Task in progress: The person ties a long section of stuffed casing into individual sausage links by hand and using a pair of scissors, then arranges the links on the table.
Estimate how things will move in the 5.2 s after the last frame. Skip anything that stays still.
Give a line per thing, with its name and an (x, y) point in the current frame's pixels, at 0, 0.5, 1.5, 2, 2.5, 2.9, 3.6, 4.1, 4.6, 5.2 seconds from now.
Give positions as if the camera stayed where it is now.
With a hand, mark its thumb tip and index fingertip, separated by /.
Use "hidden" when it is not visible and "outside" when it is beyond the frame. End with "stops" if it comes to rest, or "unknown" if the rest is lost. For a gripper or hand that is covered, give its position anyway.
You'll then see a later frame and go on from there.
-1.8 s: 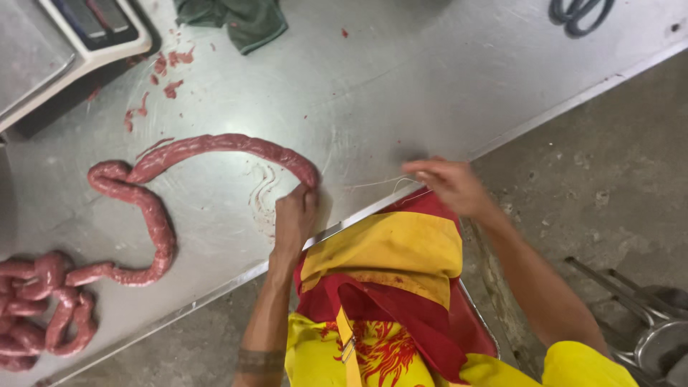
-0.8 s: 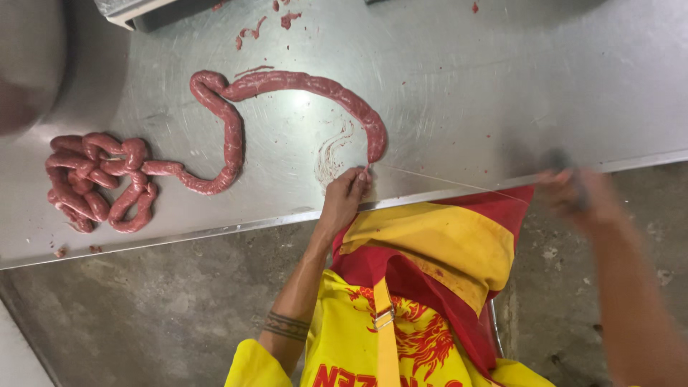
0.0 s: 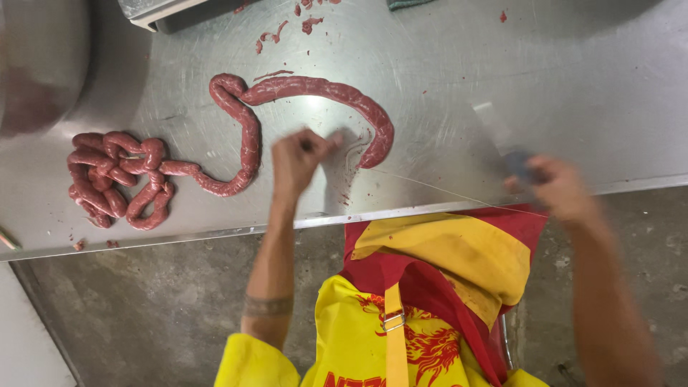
long stuffed sausage casing: (249, 127) (223, 97) (347, 157) (358, 178) (351, 178) (360, 144) (326, 206) (369, 160) (381, 145) (387, 139)
dark-handled scissors: (511, 156) (590, 129) outside stops
thin white string: (451, 193) (451, 193) (451, 193) (451, 193) (451, 193) (451, 193) (451, 193) (451, 193) (451, 193) (550, 177)
left hand: (337, 135)/(329, 145) (291, 101)/(272, 73) (342, 170)/(331, 167) (350, 161)/(342, 159) (360, 107)/(352, 86) (371, 154)/(361, 155) (383, 157)/(374, 137) (477, 104)/(466, 53) (486, 106)/(492, 59) (516, 86)/(519, 69)

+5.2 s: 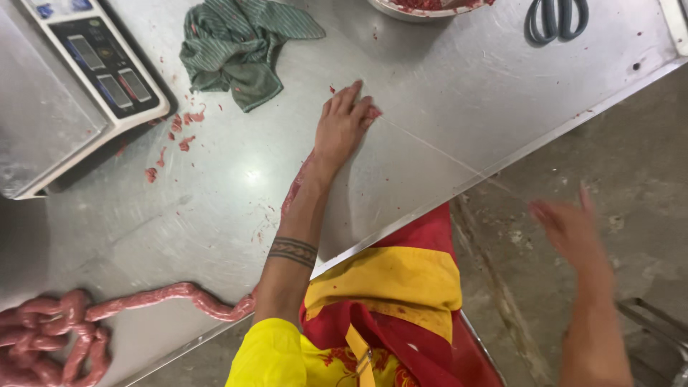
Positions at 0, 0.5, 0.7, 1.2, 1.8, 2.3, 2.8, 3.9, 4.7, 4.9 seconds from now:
long stuffed sausage casing: (292, 196) (293, 194) (291, 214) (290, 178) (236, 303) (231, 294) (244, 306) (255, 296) (240, 296) (267, 284)
thin white string: (457, 160) (456, 118) (462, 172) (445, 196) (448, 205) (450, 211) (422, 163) (420, 162) (479, 189) (417, 181)
left hand: (373, 113)/(369, 97) (370, 122)/(362, 78) (373, 113)/(360, 89) (355, 129)/(380, 115) (345, 139)/(339, 103) (345, 138)/(355, 122) (339, 163)/(336, 127) (334, 176)/(318, 143) (332, 191)/(339, 168) (328, 189)/(304, 157)
right hand: (544, 216)/(535, 200) (490, 104)/(508, 67) (372, 146)/(367, 107) (546, 280)/(539, 269) (400, 123)/(411, 102) (534, 304)/(521, 294) (449, 138)/(468, 100) (446, 135)/(463, 109) (593, 236)/(605, 217) (459, 142)/(472, 119)

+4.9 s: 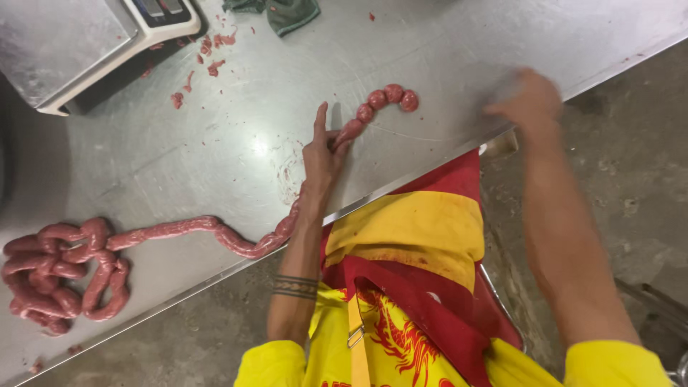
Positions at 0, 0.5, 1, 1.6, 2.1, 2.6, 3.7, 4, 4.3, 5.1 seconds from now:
long stuffed sausage casing: (277, 235) (277, 230) (274, 234) (279, 231) (287, 209) (271, 202) (278, 181) (279, 182) (273, 193) (274, 195)
thin white string: (441, 139) (509, 164) (448, 139) (477, 137) (514, 134) (475, 216) (490, 187) (496, 135) (491, 139) (476, 152)
left hand: (349, 142)/(327, 103) (349, 135)/(346, 115) (343, 160)/(331, 125) (345, 156)/(350, 140) (353, 148)/(345, 138) (360, 117)/(352, 127) (362, 121)/(362, 117) (360, 142)/(362, 133) (343, 113)/(338, 109) (369, 120)/(362, 113)
right hand: (485, 107)/(501, 85) (560, 272)/(541, 256) (540, 121)/(548, 98) (538, 288)/(524, 275) (414, 137)/(421, 116) (535, 264)/(525, 259) (582, 281)/(573, 264) (640, 171)/(664, 156) (403, 95)/(401, 89) (590, 144)/(596, 126)

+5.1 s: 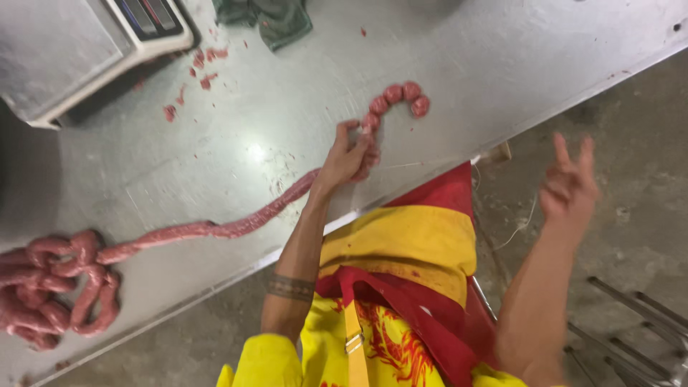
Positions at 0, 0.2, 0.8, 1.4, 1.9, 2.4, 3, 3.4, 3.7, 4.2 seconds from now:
long stuffed sausage casing: (274, 207) (272, 212) (267, 197) (248, 212) (251, 162) (278, 175) (283, 169) (281, 177) (226, 255) (279, 192)
thin white string: (473, 167) (458, 164) (387, 151) (387, 151) (387, 151) (387, 151) (413, 133) (494, 194) (474, 132) (432, 141)
left hand: (368, 135)/(361, 127) (332, 124)/(353, 131) (362, 123)/(345, 104) (191, 235)/(168, 224) (171, 256)/(155, 270) (274, 204)/(270, 204) (306, 187)/(290, 168) (365, 106)/(377, 98) (358, 104)/(369, 77) (347, 88)/(342, 63)
right hand: (584, 158)/(589, 140) (443, 119)/(451, 88) (560, 326)/(555, 293) (512, 145)/(528, 119) (452, 48)/(446, 35) (248, 219)/(233, 192) (441, 157)/(466, 134) (546, 230)/(545, 215) outside (361, 160)/(361, 113)

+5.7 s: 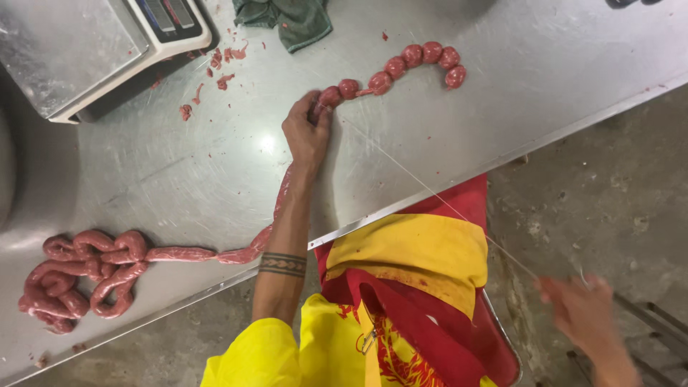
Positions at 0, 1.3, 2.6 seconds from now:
long stuffed sausage casing: (282, 199) (236, 259) (225, 265)
thin white string: (441, 200) (510, 161) (458, 231)
left hand: (325, 106)/(316, 91) (328, 123)/(343, 109) (329, 138)/(333, 134)
right hand: (539, 305)/(519, 281) outside (558, 319)/(551, 314)

